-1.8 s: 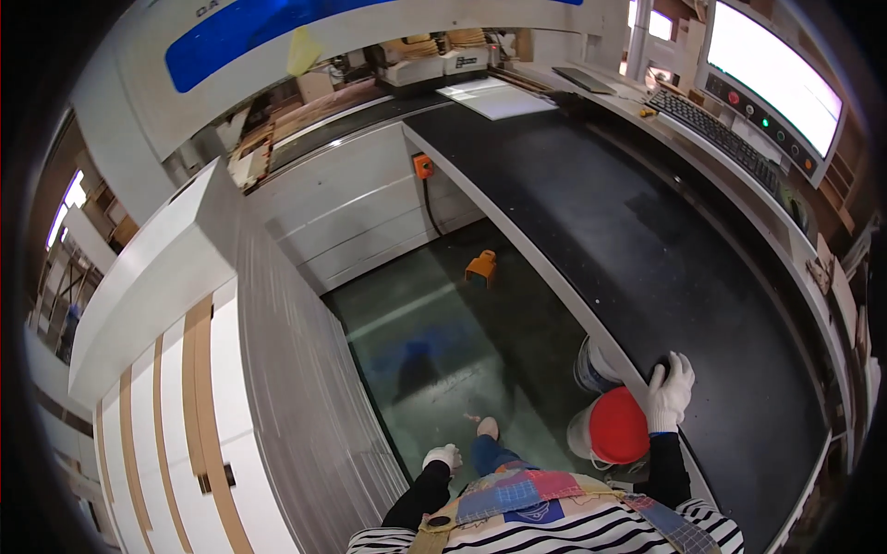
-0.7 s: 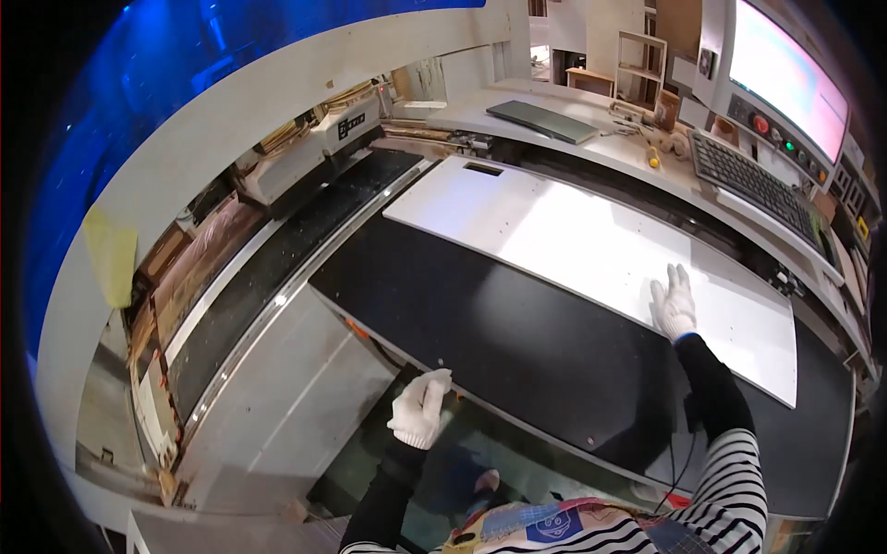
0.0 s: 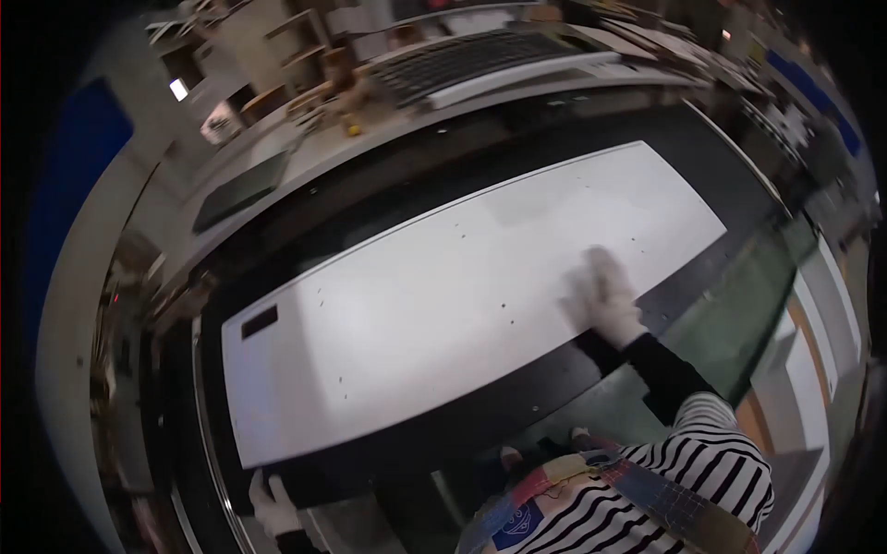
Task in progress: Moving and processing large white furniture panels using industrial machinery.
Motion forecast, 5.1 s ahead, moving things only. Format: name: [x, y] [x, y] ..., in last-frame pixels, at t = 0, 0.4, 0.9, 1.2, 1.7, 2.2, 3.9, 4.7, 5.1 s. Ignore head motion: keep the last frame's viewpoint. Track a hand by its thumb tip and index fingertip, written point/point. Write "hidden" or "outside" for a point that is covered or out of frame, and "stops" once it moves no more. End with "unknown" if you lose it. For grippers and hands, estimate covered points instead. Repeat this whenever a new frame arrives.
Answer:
long white panel with rectangular cutout: [464, 291] [559, 304] [670, 255] [695, 246] [727, 171] [726, 142] [747, 147] stops
left hand: [269, 474]/[259, 470] [279, 475]/[271, 480] [336, 437]/[326, 454] [358, 458]/[364, 488] [460, 398]/[457, 435] [610, 251]/[599, 281] [752, 230]/[747, 241] [797, 245]/[790, 245] [804, 266]/[801, 263]
right hand: [587, 286]/[599, 262] [688, 319]/[678, 315] [720, 277]/[713, 277] [734, 264]/[729, 264] [741, 207]/[734, 207] [740, 163]/[735, 163] [779, 277]/[773, 284] [813, 302]/[809, 303] [784, 322]/[780, 320]

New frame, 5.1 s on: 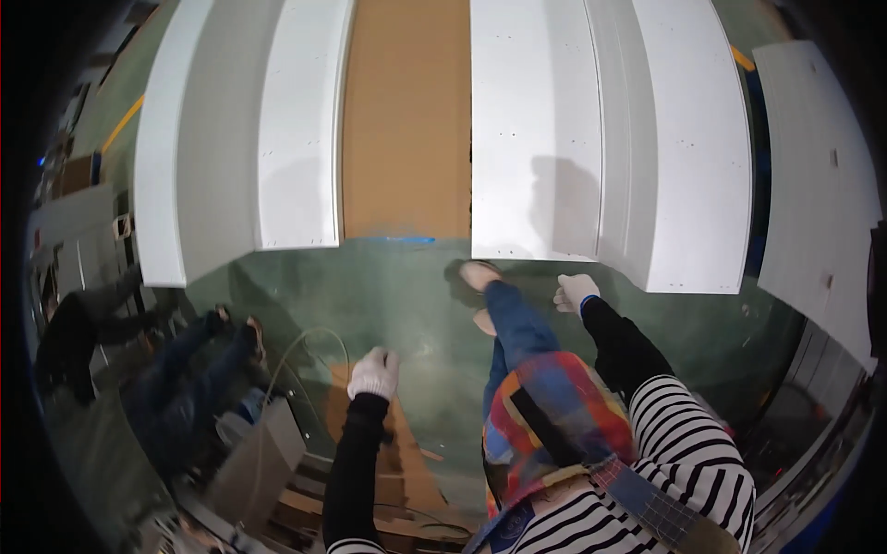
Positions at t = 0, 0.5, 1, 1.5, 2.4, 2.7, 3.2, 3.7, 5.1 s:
long white panel with rectangular cutout: [535, 111] [528, 128] [510, 115] [535, 139] [686, 353] [815, 279] hidden hidden [820, 479]
left hand: [392, 353]/[387, 358] [462, 219]/[451, 224] [463, 200]/[441, 208] [469, 139]/[474, 145] [411, 266]/[465, 223] [796, 81]/[765, 81] unknown
right hand: [558, 274]/[559, 285] [517, 254]/[508, 267] [518, 261]/[497, 261] [548, 371]/[533, 374] [610, 543]/[595, 522] [688, 523]/[676, 493] [731, 533]/[730, 510] outside [756, 527]/[751, 520]

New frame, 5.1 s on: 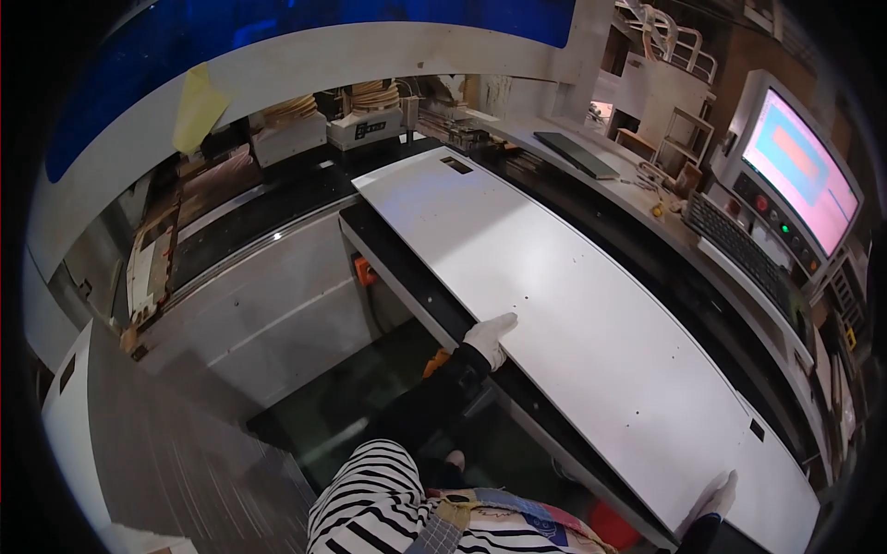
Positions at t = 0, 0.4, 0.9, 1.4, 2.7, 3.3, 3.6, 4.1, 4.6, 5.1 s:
long white panel with rectangular cutout: [568, 312] [550, 273] [540, 261] [544, 272] [587, 279] [559, 249] [553, 249] [554, 257] [576, 266] [647, 295]
left hand: [510, 312]/[516, 318] [503, 269]/[509, 272] [497, 259]/[494, 275] [445, 239]/[445, 218] [469, 218]/[465, 208] [473, 223]/[466, 210] [469, 225]/[463, 211] [458, 224]/[456, 209] [454, 217]/[449, 207] [571, 491]/[585, 475]
right hand: [739, 471]/[721, 467] [720, 408]/[707, 415] [705, 370]/[696, 389] [675, 427]/[678, 425] [699, 395]/[695, 419] [691, 385]/[689, 399] [688, 392]/[687, 408] [673, 383]/[677, 402] [624, 366]/[646, 362] outside

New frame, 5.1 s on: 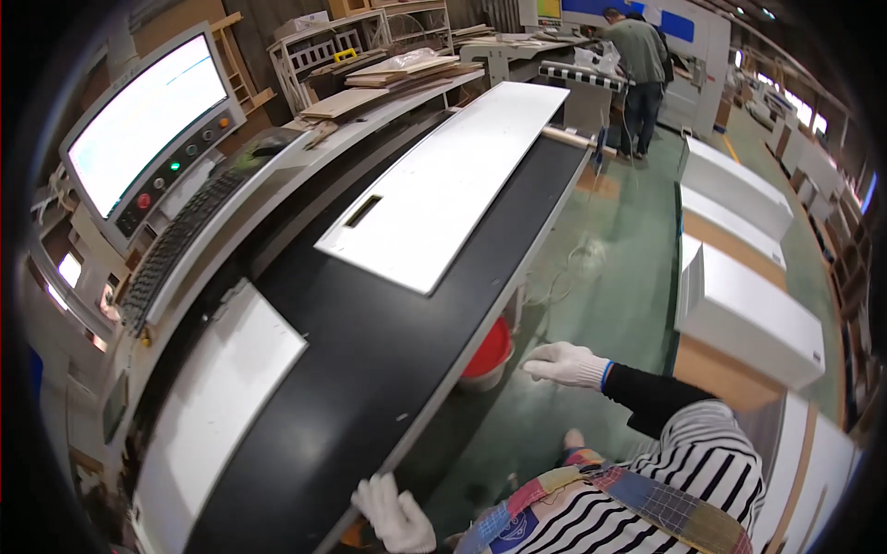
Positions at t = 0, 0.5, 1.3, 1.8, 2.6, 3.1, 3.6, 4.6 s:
long white panel with rectangular cutout: [457, 169] [457, 169] [457, 169] [457, 169] [479, 155] [480, 147] [494, 96] [744, 181]
left hand: [407, 492]/[387, 478] [589, 300]/[583, 289] [645, 165]/[645, 169] [580, 111]/[568, 114] [487, 188]/[492, 201] [523, 132]/[525, 149] [598, 50]/[598, 60] [711, 70]/[722, 79]
right hand: [529, 368]/[528, 365] [666, 226]/[660, 232] [665, 147]/[663, 153] [631, 104]/[628, 107] [531, 92]/[534, 101] [529, 104]/[526, 116] [517, 108]/[514, 121] [698, 107]/[707, 117]

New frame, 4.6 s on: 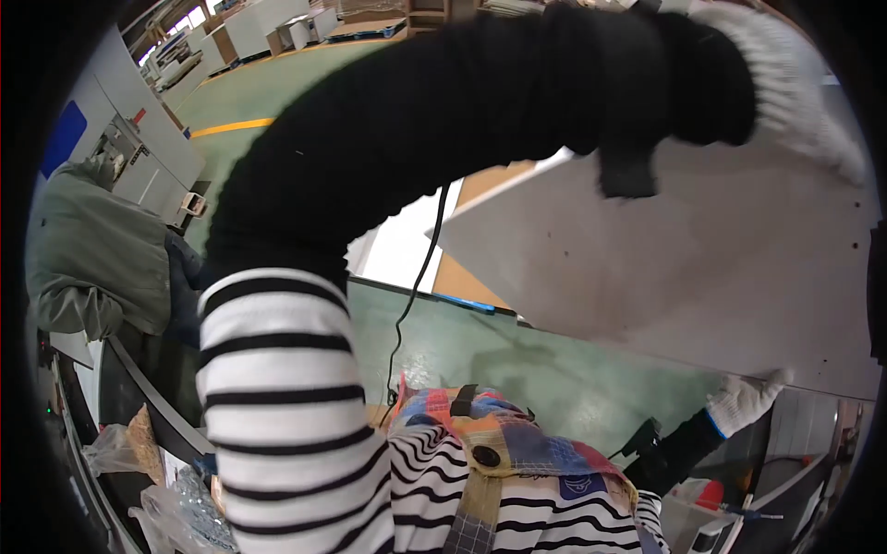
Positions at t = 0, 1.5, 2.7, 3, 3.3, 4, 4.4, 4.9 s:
long white panel with rectangular cutout: [721, 263] [458, 215] [442, 211] [447, 220] [440, 224] [445, 201] [446, 200] [447, 193]
left hand: [760, 146]/[717, 100] [294, 355]/[315, 368] [399, 295]/[406, 304] [408, 302]/[410, 313] [396, 291]/[408, 304] [396, 297]/[401, 319] [393, 308]/[400, 330] [402, 296]/[395, 312]
right hand: [784, 379]/[782, 357] [555, 174]/[544, 185] [483, 173]/[493, 169] [496, 169]/[499, 161] [486, 153]/[489, 162] [476, 163]/[485, 170] [478, 154]/[485, 162] [472, 161]/[481, 170]

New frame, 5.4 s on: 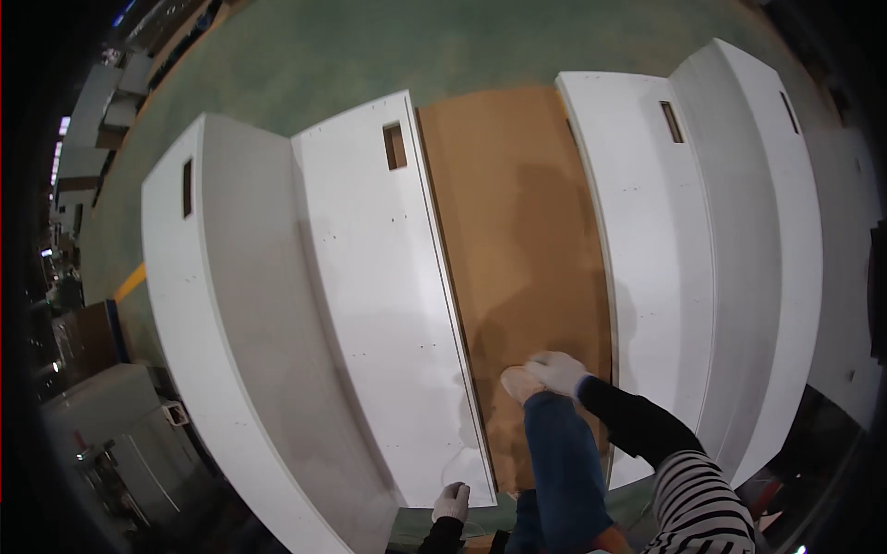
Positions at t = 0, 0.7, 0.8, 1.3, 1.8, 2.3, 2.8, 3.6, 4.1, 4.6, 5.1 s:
left hand: [465, 485]/[459, 485] [489, 484]/[484, 482] [516, 488]/[506, 485] [654, 500]/[639, 494] [758, 488]/[751, 489] [799, 434]/[799, 427] [818, 432]/[818, 427] [839, 386]/[837, 381] [834, 395]/[833, 391] [833, 394]/[833, 388] [853, 418]/[852, 417]
right hand: [528, 367]/[533, 364] outside outside outside [768, 545]/[766, 538] [783, 552]/outside unknown

